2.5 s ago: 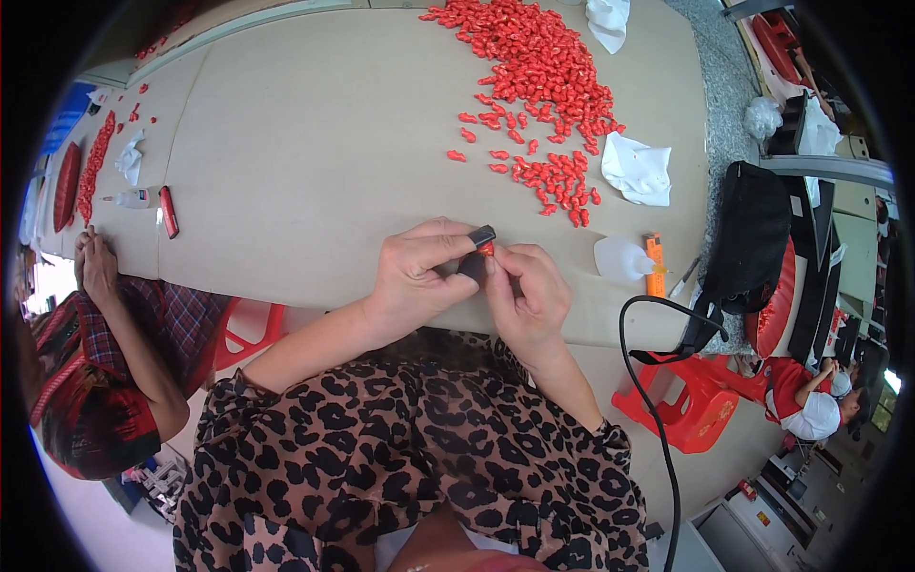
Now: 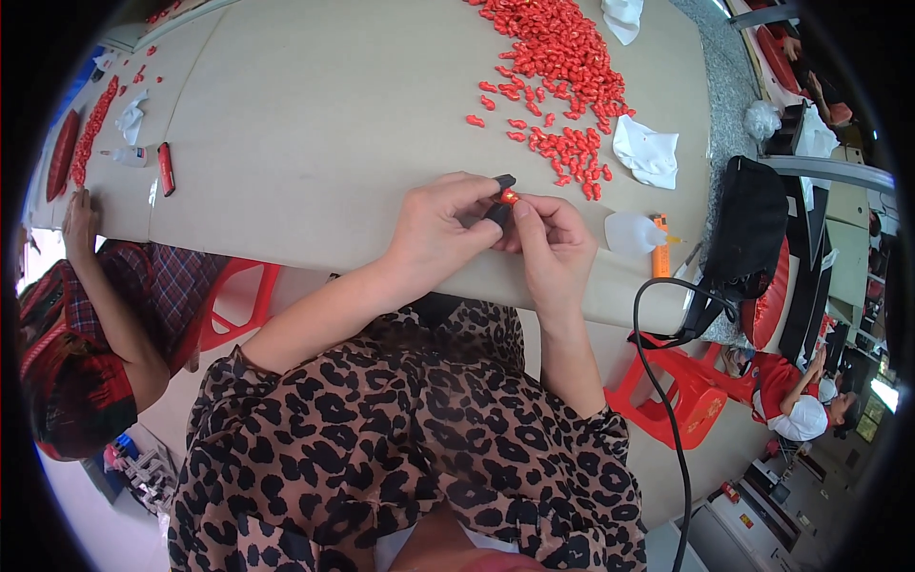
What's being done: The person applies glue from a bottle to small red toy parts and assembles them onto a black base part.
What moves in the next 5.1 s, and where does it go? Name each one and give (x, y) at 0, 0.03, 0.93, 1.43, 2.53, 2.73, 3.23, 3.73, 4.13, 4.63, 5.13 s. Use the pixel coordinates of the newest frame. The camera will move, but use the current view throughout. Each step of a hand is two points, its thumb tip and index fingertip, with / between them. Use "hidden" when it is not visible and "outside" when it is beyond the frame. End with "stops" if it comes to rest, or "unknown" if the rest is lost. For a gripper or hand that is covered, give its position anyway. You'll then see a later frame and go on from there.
small red toy figure: (509, 197) (509, 198) (504, 214) (513, 202) (509, 204) (507, 205) (510, 211) (509, 211) (508, 209) (507, 212) (501, 218)
left hand: (495, 217)/(508, 190) (495, 219)/(506, 192) (479, 241)/(491, 213) (528, 208)/(545, 189) (474, 212)/(498, 200) (473, 210)/(497, 200) (491, 202)/(509, 198) (490, 203)/(508, 198) (490, 204)/(508, 196) (490, 223)/(507, 206) (503, 245)/(519, 220)
right hand: (525, 208)/(517, 204) (524, 210)/(517, 205) (502, 230)/(500, 221) (557, 222)/(561, 202) (509, 223)/(514, 206) (510, 222)/(512, 206) (526, 215)/(521, 213) (525, 218)/(520, 213) (525, 218)/(520, 210) (524, 227)/(522, 216) (525, 243)/(529, 233)

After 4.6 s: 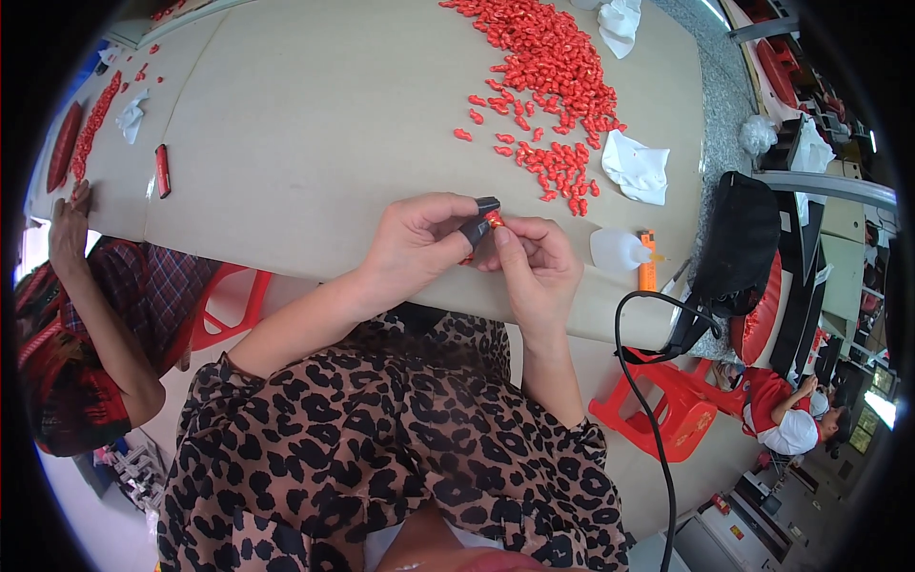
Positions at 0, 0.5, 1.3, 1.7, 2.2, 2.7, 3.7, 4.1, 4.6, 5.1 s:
small red toy figure: (493, 220) (486, 226) (482, 242) (499, 218) (499, 204) (497, 203) (482, 229) stops
small red toy figure: hidden hidden hidden hidden hidden hidden hidden hidden outside (526, 273)
left hand: (475, 231)/(492, 216) (487, 251)/(502, 229) (463, 286)/(478, 265) (508, 245)/(528, 221) (520, 226)/(538, 204) (517, 219)/(532, 186) unknown
right hand: (506, 235)/(505, 225) (507, 250)/(511, 241) (485, 279)/(487, 269) (531, 250)/(538, 231) (548, 237)/(551, 218) (539, 228)/(543, 212) (397, 143)/(394, 144) (440, 11)/(440, 13) (532, 173)/(530, 170) (544, 308)/(548, 281)

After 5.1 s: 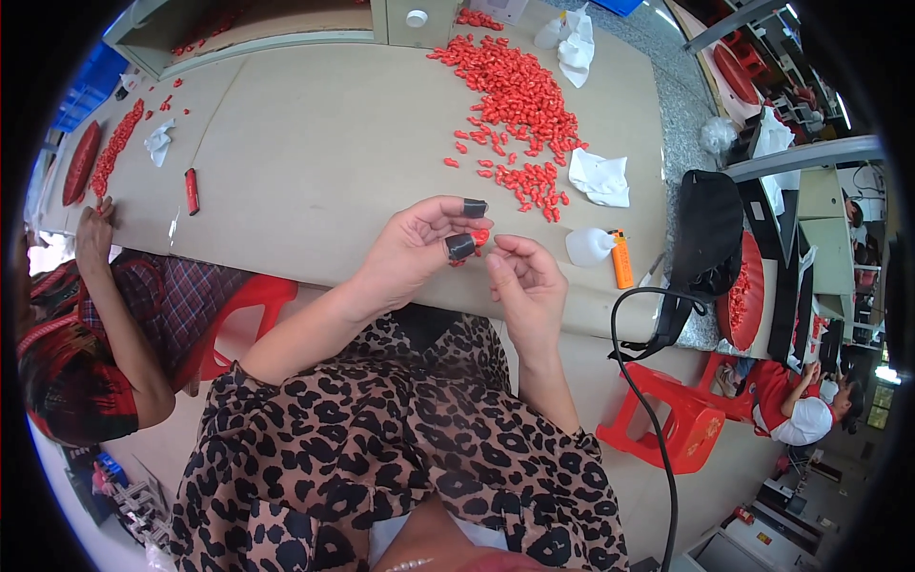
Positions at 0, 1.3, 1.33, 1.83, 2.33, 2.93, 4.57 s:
white glue bottle with yellow nozzle: (588, 247) (588, 247) (588, 247) (588, 247) (588, 247) (591, 241) (545, 261)
small red toy figure: (479, 236) (513, 235) (515, 234) (494, 239) (521, 231) (473, 203) (438, 217)
left hand: (472, 244)/(481, 213) (494, 250)/(505, 225) (494, 249)/(505, 223) (476, 251)/(494, 230) (509, 238)/(520, 215) (466, 209)/(473, 188) (430, 225)/(440, 201)
right hand: (496, 262)/(497, 244) (523, 241)/(515, 231) (526, 239)/(513, 231) (520, 243)/(504, 242) (546, 244)/(538, 243) (594, 240)/(611, 230) (507, 241)/(523, 228)

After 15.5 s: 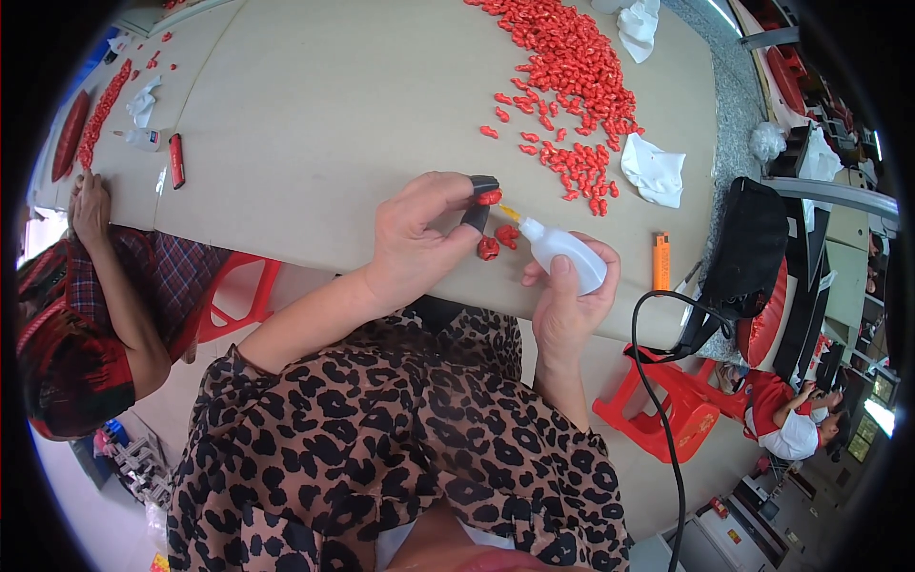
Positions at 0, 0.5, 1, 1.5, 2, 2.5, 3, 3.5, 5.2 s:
white glue bottle with yellow nozzle: (566, 257) (621, 250) (651, 246) (689, 253) (689, 253) (618, 252) (502, 269) (478, 258) (489, 261)
small red toy figure: (489, 196) (491, 198) (520, 202) (563, 232) (571, 226) (475, 216) (418, 239) (416, 243) (431, 240)
left hand: (473, 220)/(487, 187) (480, 221)/(491, 186) (507, 225)/(517, 186) (548, 250)/(561, 216) (555, 244)/(567, 208) (460, 225)/(476, 189) (406, 242)/(425, 217) (396, 250)/(426, 216) (413, 249)/(441, 213)
right hand: (563, 255)/(584, 241) (605, 256)/(638, 235) (639, 251)/(665, 240) (589, 257)/(581, 233) (609, 266)/(624, 248) (610, 252)/(637, 235) (533, 273)/(544, 244) (516, 241)/(518, 237) (516, 244)/(525, 238)

